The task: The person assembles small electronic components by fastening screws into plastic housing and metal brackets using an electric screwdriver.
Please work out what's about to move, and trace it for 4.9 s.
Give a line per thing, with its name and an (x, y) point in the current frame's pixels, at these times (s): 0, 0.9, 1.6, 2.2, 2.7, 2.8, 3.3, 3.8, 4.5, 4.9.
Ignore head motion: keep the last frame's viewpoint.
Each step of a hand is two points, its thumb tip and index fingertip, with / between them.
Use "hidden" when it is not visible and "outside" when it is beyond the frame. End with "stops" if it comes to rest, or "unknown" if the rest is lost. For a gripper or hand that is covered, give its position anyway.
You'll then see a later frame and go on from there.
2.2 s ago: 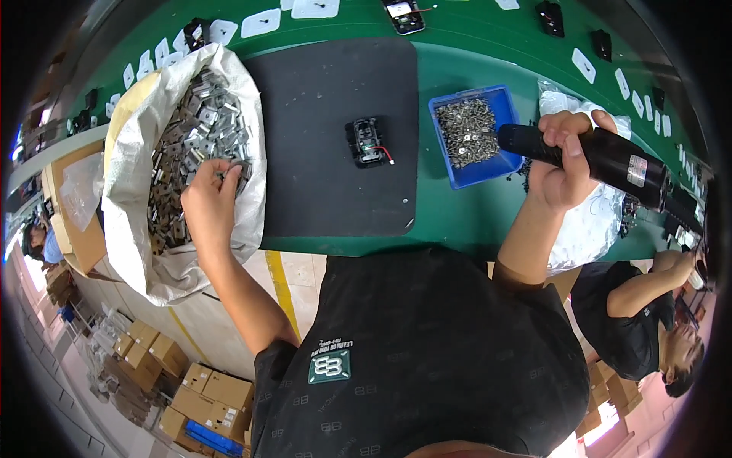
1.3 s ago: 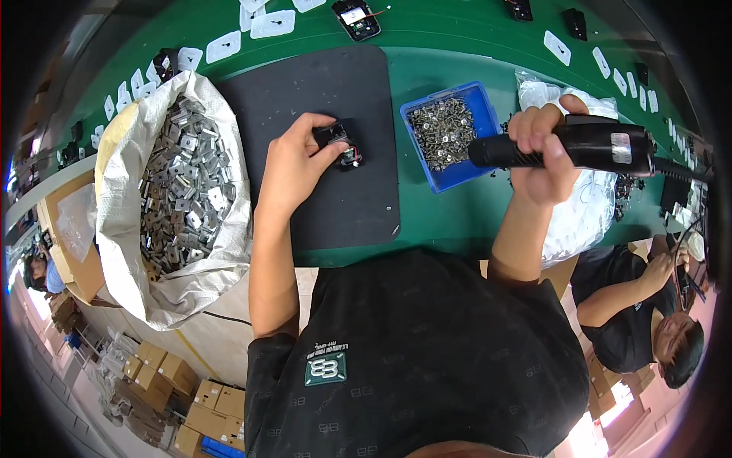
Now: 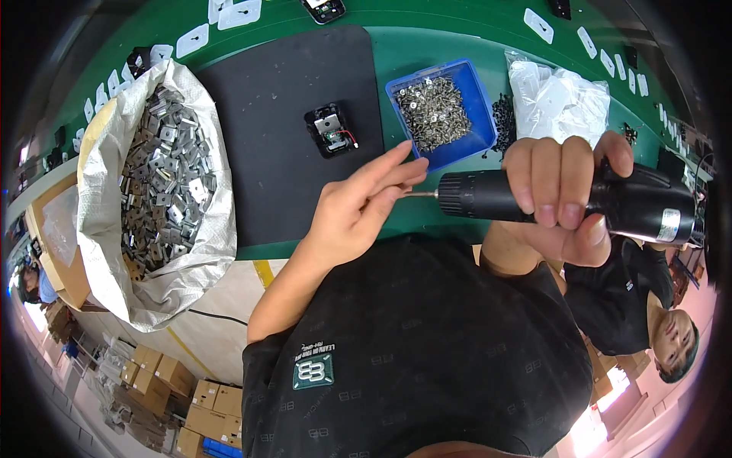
black electric screwdriver: (572, 200) (548, 219) (545, 220) (529, 217) (472, 139) (459, 130) (444, 123) (572, 172) (566, 142) (551, 138)
black plastic housing with red wire: (329, 129) (329, 129) (329, 129) (329, 129) (339, 130) (339, 133) (338, 129) (339, 114) (358, 15) outside
small metal bracket: (327, 124) (327, 124) (327, 124) (327, 124) (338, 125) (339, 126) (340, 122) (335, 107) hidden hidden
left hand: (395, 192)/(405, 143) (346, 170)/(375, 138) (382, 195)/(379, 181) (383, 200)/(375, 174) (343, 153)/(325, 104) (346, 156)/(329, 106) (348, 154)/(333, 103) (341, 138)/(326, 85) outside outside
right hand: (593, 250)/(626, 167) (574, 271)/(626, 192) (564, 267)/(617, 190) (550, 273)/(603, 200) (422, 136)/(471, 67) (401, 126)/(446, 65) (369, 125)/(407, 91) (559, 202)/(615, 75) (521, 107)/(573, 93) (510, 114)/(563, 91)

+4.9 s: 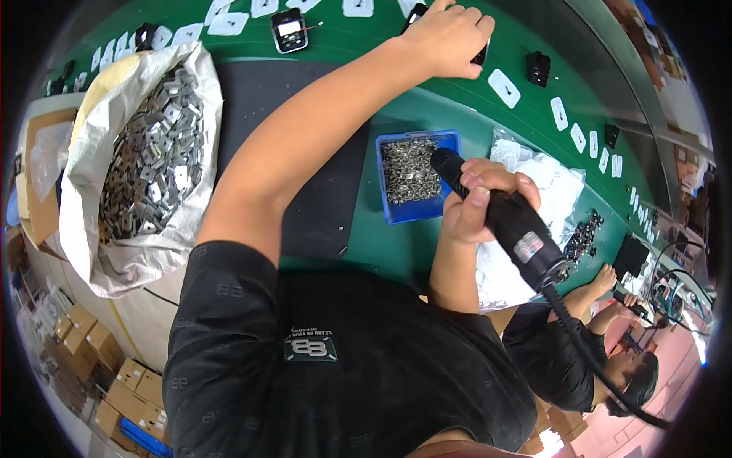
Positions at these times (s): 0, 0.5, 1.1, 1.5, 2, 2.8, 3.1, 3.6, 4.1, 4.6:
black electric screwdriver: (506, 215) (518, 213) (522, 227) (520, 248) (511, 271) (481, 304) (474, 305) (434, 288) (370, 211) (358, 209)
black plastic housing with red wire: (479, 52) (298, 194) (295, 178) (295, 178) (289, 174) (288, 174) (288, 174) (288, 174) (296, 175) (299, 172)
small metal bracket: hidden hidden (183, 172) (270, 179) (287, 167) (287, 169) (287, 169) (287, 169) (295, 168) (297, 166)
left hand: (476, 62)/(484, 20) (303, 208)/(295, 143) (183, 175)/(172, 173) (261, 188)/(252, 180) (285, 166)/(280, 146) (358, 245)/(348, 231) (354, 243)/(339, 232) (334, 239)/(320, 222) (305, 197)/(294, 149) (307, 194)/(299, 146)
right hand: (474, 188)/(528, 177) (510, 200)/(552, 174) (523, 221)/(559, 194) (522, 253)/(564, 216) (507, 297)/(561, 246) (482, 349)/(538, 301) (460, 346)/(527, 300) (427, 326)/(469, 267) (321, 203)/(365, 163) (304, 195)/(332, 179)

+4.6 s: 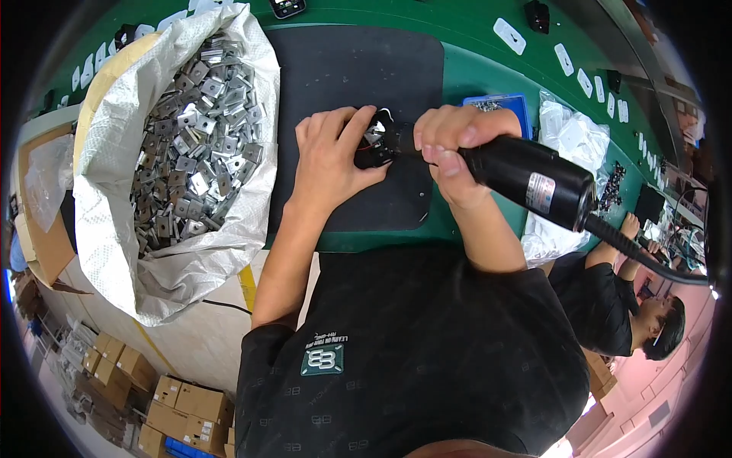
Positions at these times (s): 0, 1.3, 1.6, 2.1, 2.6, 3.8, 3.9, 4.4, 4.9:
black electric screwdriver: (498, 163) (606, 173) (605, 180) (600, 171) (601, 189) (603, 237) (605, 244) (596, 239) (568, 195)
black plastic housing with red wire: (377, 139) hidden hidden (420, 4) stops
black plastic housing with red wire: (536, 15) hidden hidden (377, 141) (384, 127) (384, 127) (384, 127) (384, 127) (381, 136)
small metal bracket: (375, 132) hidden hidden (489, 13) stops
small metal bracket: hidden hidden hidden hidden (244, 164) (374, 132) (386, 130) (386, 130) (379, 130)
left hand: (379, 163)/(372, 112) (530, 28)/outside (535, 24)/outside (379, 171)/(376, 105) (247, 179)/(238, 167) (432, 182)/(439, 132) (454, 204)/(463, 161) (452, 198)/(452, 185) (383, 170)/(373, 97)
right hand: (429, 153)/(471, 134) (596, 155)/(619, 131) (595, 164)/(616, 139) (600, 167)/(619, 134) (601, 194)/(623, 152) (594, 271)/(639, 222) (596, 282)/(642, 233) (586, 274)/(628, 226) (552, 208)/(594, 122)

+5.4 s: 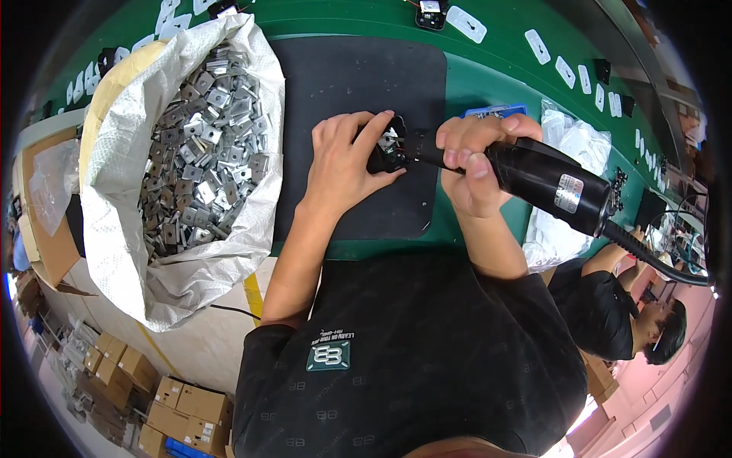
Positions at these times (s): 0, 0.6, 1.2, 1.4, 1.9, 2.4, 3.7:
black electric screwdriver: (515, 168) (511, 169) (507, 171) (516, 175) (531, 203) (550, 238) (541, 232)
left hand: (394, 170)/(391, 115) (393, 172)/(391, 115) (395, 169)/(393, 115) (394, 170)/(391, 115) (404, 177)/(386, 113) (389, 185)/(389, 174) (385, 196)/(388, 160)
right hand: (459, 152)/(509, 119) (460, 161)/(508, 123) (461, 162)/(507, 131) (472, 163)/(521, 131) (503, 209)/(559, 160) (565, 292)/(620, 231) (543, 283)/(610, 232)

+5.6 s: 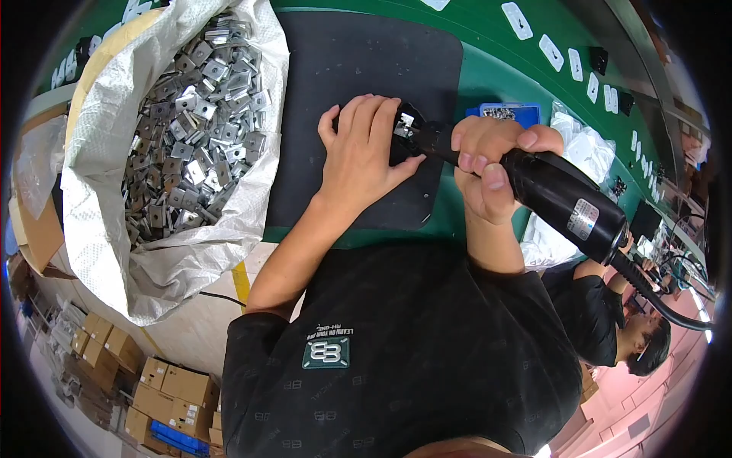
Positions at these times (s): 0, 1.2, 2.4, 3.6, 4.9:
black electric screwdriver: (526, 179) (513, 154) (563, 157) (539, 141) (507, 147)
black plastic housing with red wire: (405, 132) (393, 118) outside stops
black plastic housing with red wire: (598, 60) (598, 60) (601, 58) (387, 134) hidden
small metal bracket: (404, 126) (395, 115) hidden outside outside
left hand: (413, 158)/(398, 103) (398, 142)/(392, 94) (570, 46)/(578, 26) (363, 118)/(364, 105) (458, 98)/(455, 69)
right hand: (480, 165)/(531, 136) (453, 144)/(505, 112) (543, 179)/(582, 137) (509, 144)/(539, 111) (477, 175)/(537, 107)

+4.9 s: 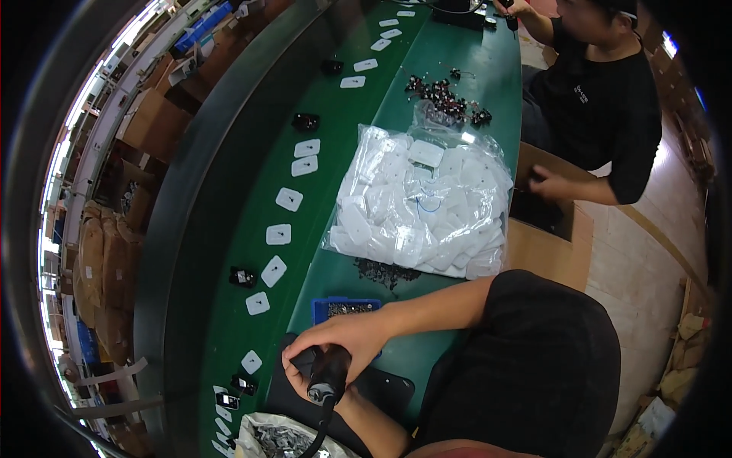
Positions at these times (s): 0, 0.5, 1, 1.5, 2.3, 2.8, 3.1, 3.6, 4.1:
black electric screwdriver: (324, 370) (324, 370) (326, 350) (336, 325) (342, 290) (342, 299) (346, 292) (347, 297) (348, 300)
black plastic housing with red wire: hidden hidden hidden (310, 341) (317, 401) (318, 394) stops
small metal bracket: hidden hidden hidden hidden hidden hidden (322, 447) (325, 389) (328, 385)
left hand: (310, 370)/(298, 358) (301, 382)/(290, 376) (326, 373)/(311, 376) (345, 345)/(326, 338) (351, 409)/(333, 401) (327, 447)/(322, 441) (324, 450)/(319, 451) (328, 395)/(320, 397) (332, 389)/(323, 389)
right hand: (345, 387)/(291, 357) (336, 381)/(290, 348) (335, 370)/(293, 331) (339, 360)/(299, 316) (336, 318)/(309, 274) (338, 321)/(310, 280) (356, 301)/(313, 253) (351, 307)/(314, 265) (357, 308)/(312, 263)

